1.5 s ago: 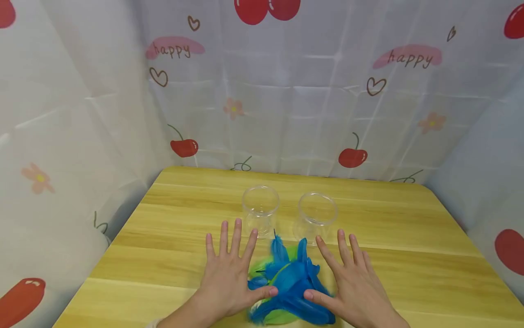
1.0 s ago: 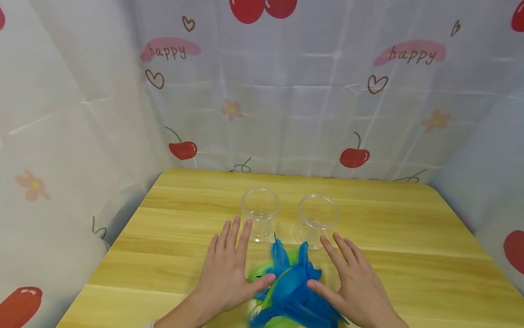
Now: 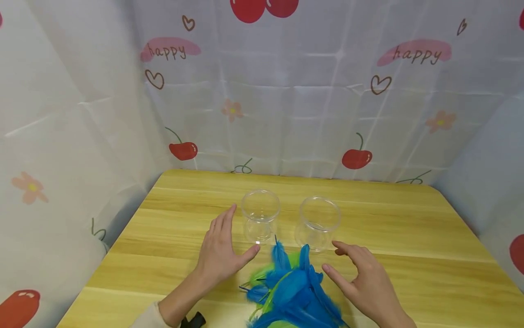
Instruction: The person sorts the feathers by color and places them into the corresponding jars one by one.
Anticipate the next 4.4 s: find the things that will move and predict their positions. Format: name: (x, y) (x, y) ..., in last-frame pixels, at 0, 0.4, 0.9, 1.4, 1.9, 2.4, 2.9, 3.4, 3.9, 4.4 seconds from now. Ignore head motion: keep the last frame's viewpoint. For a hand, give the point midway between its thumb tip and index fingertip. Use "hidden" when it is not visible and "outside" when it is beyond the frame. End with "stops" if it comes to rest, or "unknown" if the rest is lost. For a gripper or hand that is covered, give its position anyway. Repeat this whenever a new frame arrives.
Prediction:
blue feather: (319, 292) (319, 292) (319, 292) (319, 292) (319, 292) (319, 292) (319, 292) (320, 291) (323, 294) (331, 293)
left hand: (250, 226) (248, 221) (247, 217) (247, 217) (249, 216) (252, 215) (254, 213) stops
right hand: (330, 255) (331, 256) (333, 266) (335, 277) (343, 293) (342, 306) (345, 321) (349, 325) (351, 324) (354, 318)

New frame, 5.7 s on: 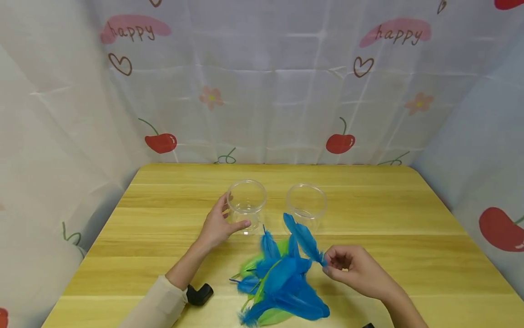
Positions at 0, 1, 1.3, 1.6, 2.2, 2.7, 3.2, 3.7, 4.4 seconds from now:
blue feather: (304, 239) (268, 204) (257, 203) (256, 206) stops
right hand: (326, 269) (284, 232) (273, 226) (271, 221) (274, 215) (291, 222) (304, 229) (304, 241) (299, 257)

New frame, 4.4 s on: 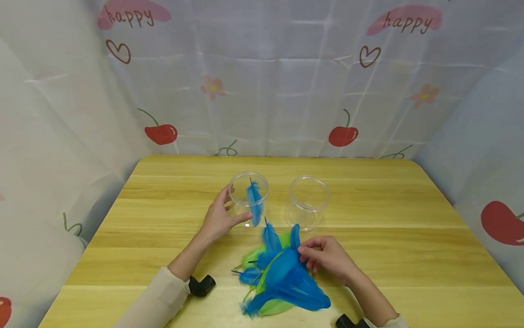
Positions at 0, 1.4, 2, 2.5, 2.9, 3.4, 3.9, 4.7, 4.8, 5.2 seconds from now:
blue feather: (282, 267) (281, 265) (282, 251) (285, 245) (287, 237) (289, 214) (290, 197) (272, 189) (271, 189) (265, 190)
right hand: (301, 251) (296, 251) (301, 239) (307, 234) (311, 228) (316, 215) (317, 202) (295, 195) (293, 195) (283, 195)

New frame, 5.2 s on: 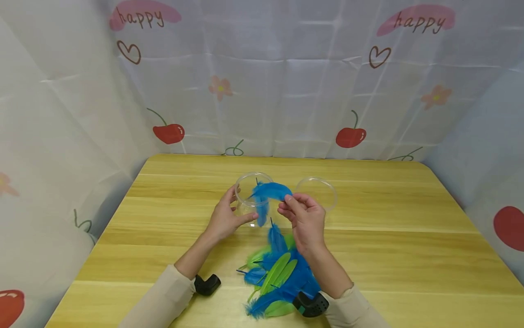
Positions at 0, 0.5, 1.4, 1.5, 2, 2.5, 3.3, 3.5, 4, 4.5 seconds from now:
blue feather: (271, 190) (258, 195) stops
right hand: (289, 197) (287, 201) (293, 214) (294, 215) (300, 225) (307, 232) (304, 237) stops

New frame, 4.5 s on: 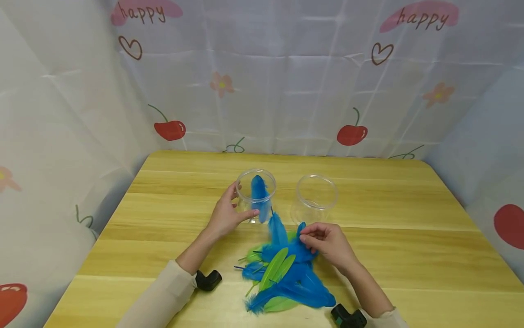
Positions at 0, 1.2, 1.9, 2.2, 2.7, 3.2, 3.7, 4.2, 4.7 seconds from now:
blue feather: (293, 246) (296, 229) (299, 211) (300, 201) (297, 187) (280, 182) (264, 190) (263, 197) (263, 197)
right hand: (303, 237) (318, 218) (332, 203) (335, 196) (333, 184) (313, 181) (291, 188) (283, 193) (285, 195)

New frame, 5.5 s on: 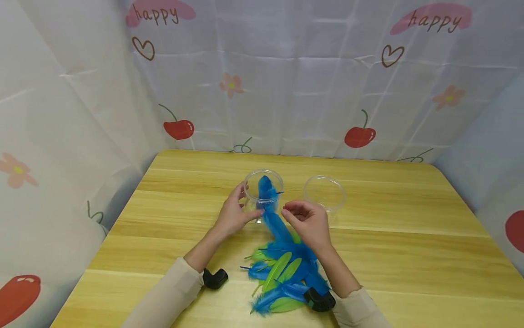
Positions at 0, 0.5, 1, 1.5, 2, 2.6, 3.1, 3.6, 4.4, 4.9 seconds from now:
blue feather: (278, 228) (278, 228) (275, 227) (278, 229) (282, 228) (287, 220) (291, 209) (295, 204) (286, 179) (271, 186)
right hand: (286, 209) (277, 214) (274, 216) (275, 219) (280, 215) (289, 207) (304, 195) (312, 189) (304, 182) (285, 183)

